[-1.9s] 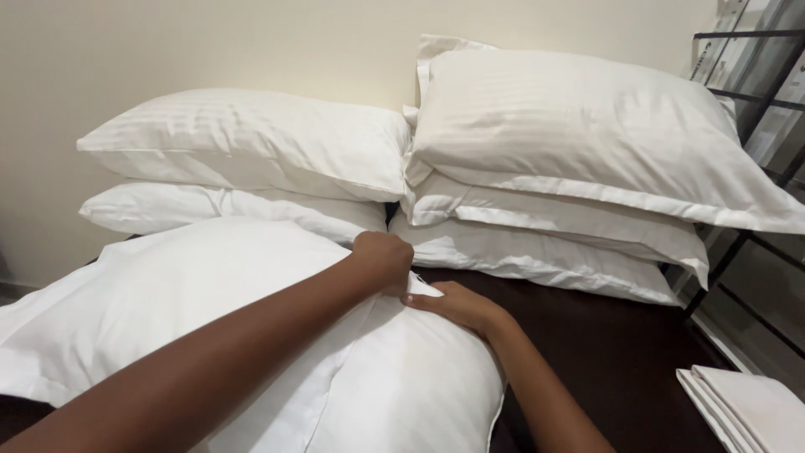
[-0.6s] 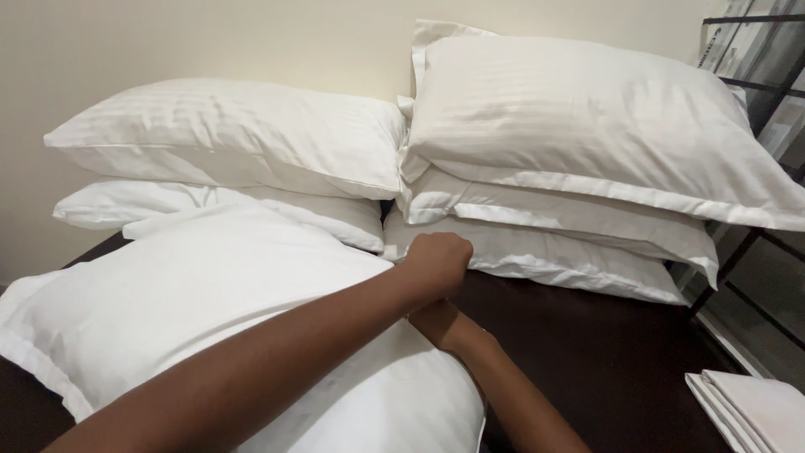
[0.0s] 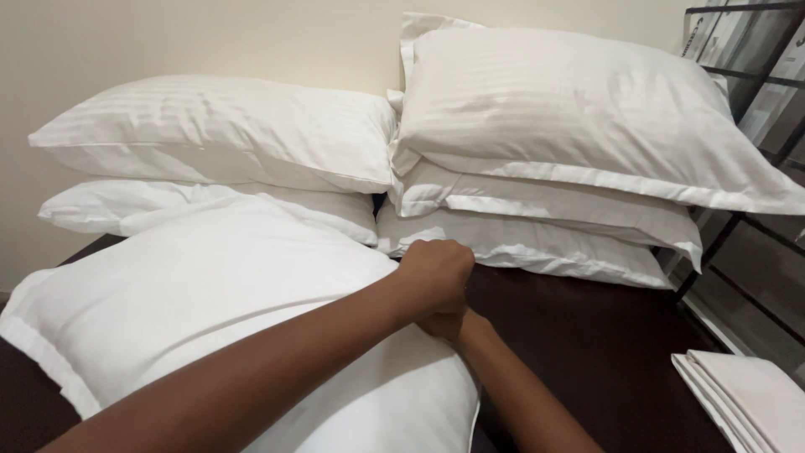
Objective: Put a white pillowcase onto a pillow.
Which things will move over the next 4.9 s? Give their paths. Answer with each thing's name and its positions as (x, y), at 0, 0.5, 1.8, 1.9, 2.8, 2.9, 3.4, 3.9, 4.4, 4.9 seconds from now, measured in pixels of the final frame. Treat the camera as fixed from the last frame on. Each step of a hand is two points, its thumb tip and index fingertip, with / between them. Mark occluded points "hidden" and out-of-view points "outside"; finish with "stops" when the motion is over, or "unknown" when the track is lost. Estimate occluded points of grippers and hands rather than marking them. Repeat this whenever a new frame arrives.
white pillowcase: (208, 289) (218, 273) (222, 279) (223, 277) (226, 280) (226, 279) (223, 282) (208, 299) (223, 303) (207, 306)
white pillow: (390, 390) (407, 362) (411, 351) (411, 349) (411, 351) (411, 350) (403, 358) (431, 356) (446, 351) (435, 352)
left hand: (451, 300)/(448, 284) (396, 253)/(382, 256) (401, 243)/(389, 252) (401, 244)/(390, 252) (401, 241)/(389, 250) (400, 242)/(389, 250) (398, 242)/(385, 250) (385, 228)/(375, 234) (429, 230)/(419, 223) (430, 254)/(424, 251)
right hand: (401, 306)/(392, 282) (412, 278)/(425, 280) (550, 284)/(552, 256) (551, 289)/(550, 273) (508, 268)/(521, 282) (501, 273)/(518, 275) (364, 392)/(400, 285) (415, 354)/(395, 285) (386, 371)/(397, 300) (378, 366)/(382, 307)

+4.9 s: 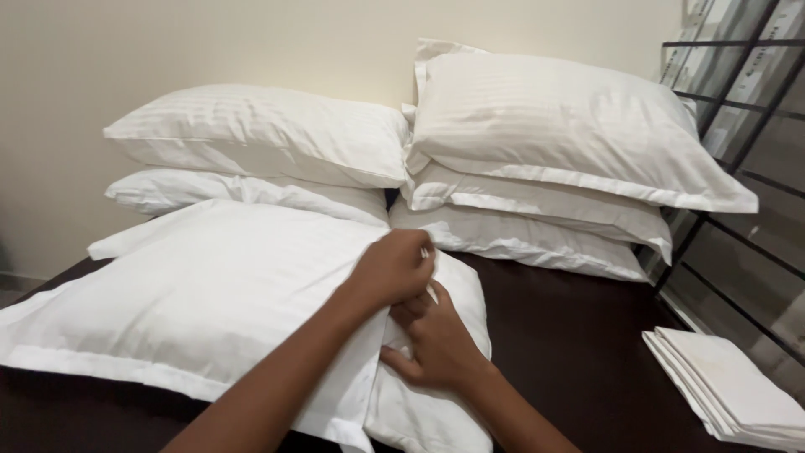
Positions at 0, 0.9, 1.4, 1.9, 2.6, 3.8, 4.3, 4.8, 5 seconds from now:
white pillowcase: (226, 296) (219, 286) (227, 284) (220, 287) (219, 298) (233, 292) (237, 288) (245, 281) (245, 278)
white pillow: (434, 346) (422, 324) (419, 316) (412, 325) (409, 318) (421, 334) (423, 324) (414, 326) (408, 337)
left hand: (431, 256)/(426, 255) (329, 400)/(331, 344) (330, 398)/(263, 373) (314, 400)/(313, 395) (362, 443)/(364, 419) (393, 447)/(375, 449) (405, 303)/(392, 293) (397, 284)/(393, 245) (385, 296)/(388, 256)
right hand: (380, 358)/(386, 304) (355, 451)/(355, 346) (370, 367)/(353, 329) (342, 392)/(313, 361) (311, 392)/(290, 354) (390, 343)/(385, 308) (432, 275)/(437, 260) (440, 268)/(457, 260) (460, 261)/(462, 267)

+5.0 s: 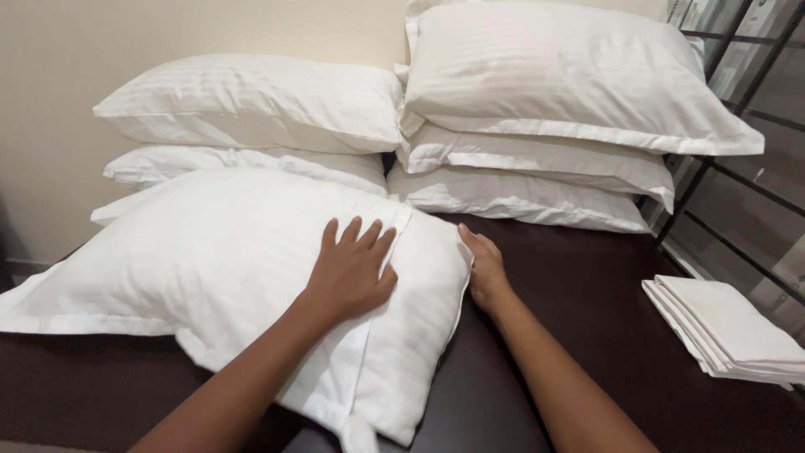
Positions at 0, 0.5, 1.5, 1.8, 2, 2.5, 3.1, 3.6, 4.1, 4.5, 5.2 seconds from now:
white pillowcase: (239, 258) (225, 265) (257, 244) (263, 243) (270, 240) (277, 235) (294, 232) (291, 228) (290, 224) stops
white pillow: (413, 308) (401, 311) (388, 323) (401, 319) (390, 333) (389, 327) (440, 308) (452, 298) (458, 271) (459, 257) (449, 256)
left hand: (386, 269)/(387, 227) (410, 208)/(409, 205) (484, 219)/(478, 215) (469, 219)/(465, 208) (486, 232)/(485, 227) (451, 263)/(447, 232) (468, 268)/(447, 209) (445, 260)/(441, 213) (435, 234)/(435, 207) (417, 261)/(428, 220) (397, 322)/(368, 332)
right hand: (463, 229)/(467, 234) (459, 233)/(442, 237) (423, 242)/(419, 232) (428, 241)/(423, 235) (430, 240)/(427, 231) (440, 241)/(436, 237) (467, 230)/(457, 242) (483, 223)/(482, 232) (435, 295)/(440, 227) (429, 324)/(434, 236) (413, 328)/(420, 255)

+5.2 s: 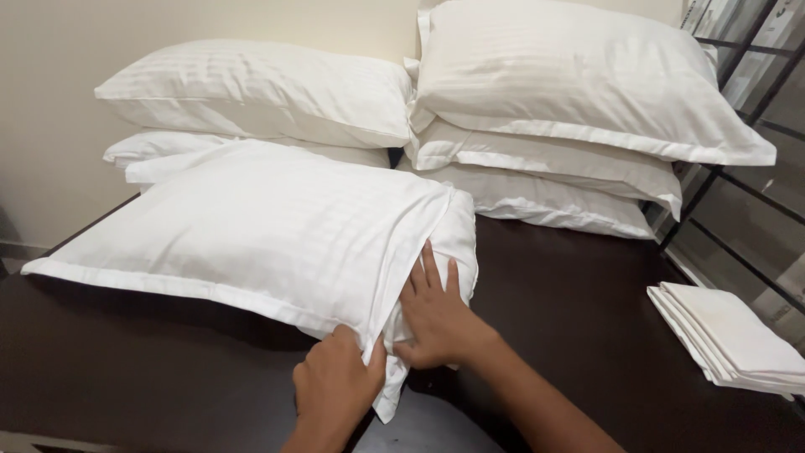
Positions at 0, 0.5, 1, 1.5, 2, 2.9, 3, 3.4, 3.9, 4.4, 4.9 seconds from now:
white pillowcase: (264, 226) (258, 229) (259, 224) (258, 225) (266, 227) (257, 235) (252, 238) (251, 248) (228, 277) (236, 285) (229, 291)
white pillow: (440, 271) (438, 261) (441, 250) (437, 251) (442, 258) (443, 245) (443, 246) (452, 251) (441, 301) (444, 308) (446, 321)
left hand: (381, 344)/(349, 353) (370, 341)/(352, 329) (362, 326)/(343, 312) (373, 339)/(364, 319) (382, 342)/(382, 332) (433, 388)/(428, 372) (423, 389)/(419, 379) (440, 335)/(408, 360) (462, 229)/(443, 223) (424, 231)/(423, 223) (428, 205)/(430, 191)
right hand: (399, 349)/(409, 269) (421, 352)/(391, 273) (410, 297)/(397, 271) (385, 319)/(368, 287) (379, 327)/(348, 295) (370, 324)/(361, 296) (373, 322)/(363, 291) (407, 309)/(397, 266) (446, 237)/(440, 238) (461, 241)/(439, 241) (471, 235)/(436, 235)

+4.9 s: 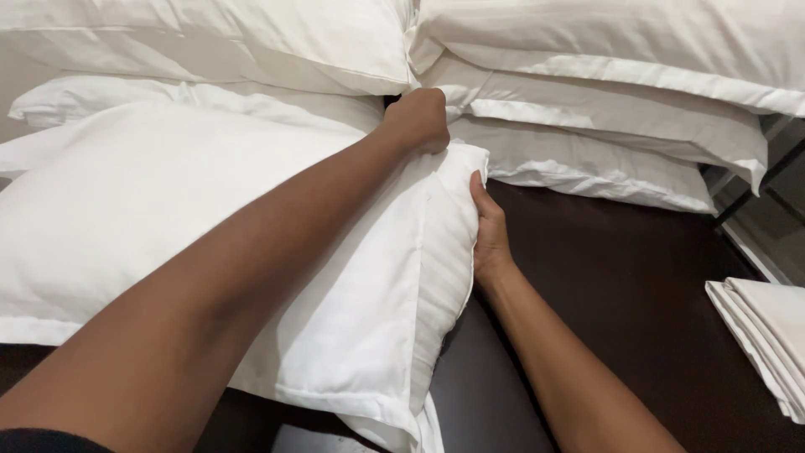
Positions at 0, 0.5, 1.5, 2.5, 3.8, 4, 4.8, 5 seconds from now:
white pillowcase: (208, 233) (208, 242) (226, 216) (233, 216) (192, 194) (194, 196) (193, 216) (205, 215)
white pillow: (443, 271) (422, 305) (412, 318) (421, 319) (413, 238) (418, 238) (424, 258) (425, 258)
left hand: (430, 137)/(433, 121) (473, 127)/(469, 109) (491, 167)/(492, 165) (487, 248)/(445, 225) (368, 240)/(380, 198) (376, 254)/(380, 204) (387, 325)/(387, 224) (393, 347)/(365, 251)
right hand: (475, 173)/(437, 173) (438, 188)/(425, 179) (445, 193)/(428, 185) (421, 196)/(418, 201) (385, 350)/(374, 332) (385, 360)/(364, 327) (404, 364)/(401, 344) (404, 333)/(405, 331)

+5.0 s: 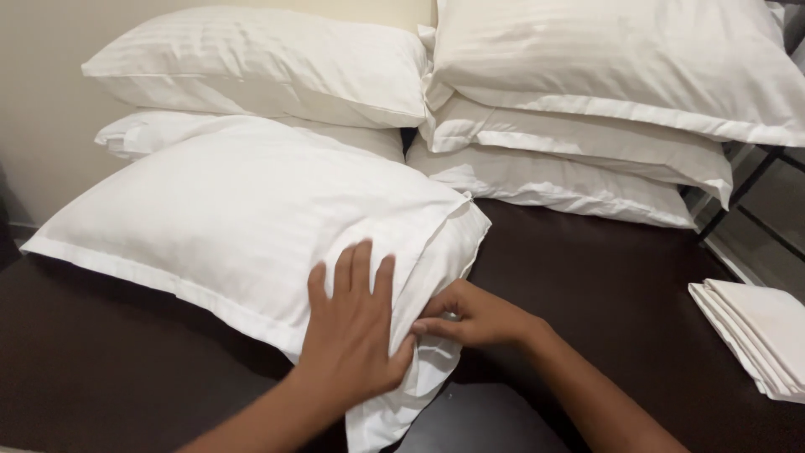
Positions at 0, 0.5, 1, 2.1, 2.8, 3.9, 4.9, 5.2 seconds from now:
white pillowcase: (258, 226) (260, 227) (264, 229) (252, 246) (245, 268) (259, 326) (240, 345) (237, 336)
white pillow: (438, 264) (445, 260) (426, 310) (418, 330) (430, 357) (497, 438) (493, 421) (495, 413)
left hand: (410, 341)/(388, 257) (403, 356)/(373, 341) (474, 248)/(452, 204) (470, 248)/(484, 223) (471, 260)/(467, 239) (488, 320)/(487, 307) (454, 288)/(444, 283) (458, 280)/(455, 271)
right hand: (418, 333)/(418, 335) (422, 327)/(417, 323) (467, 305)/(457, 298) (476, 241)/(478, 244) (477, 241)/(475, 248) (505, 342)/(510, 322) (663, 225)/(644, 192) (504, 281)/(494, 282)

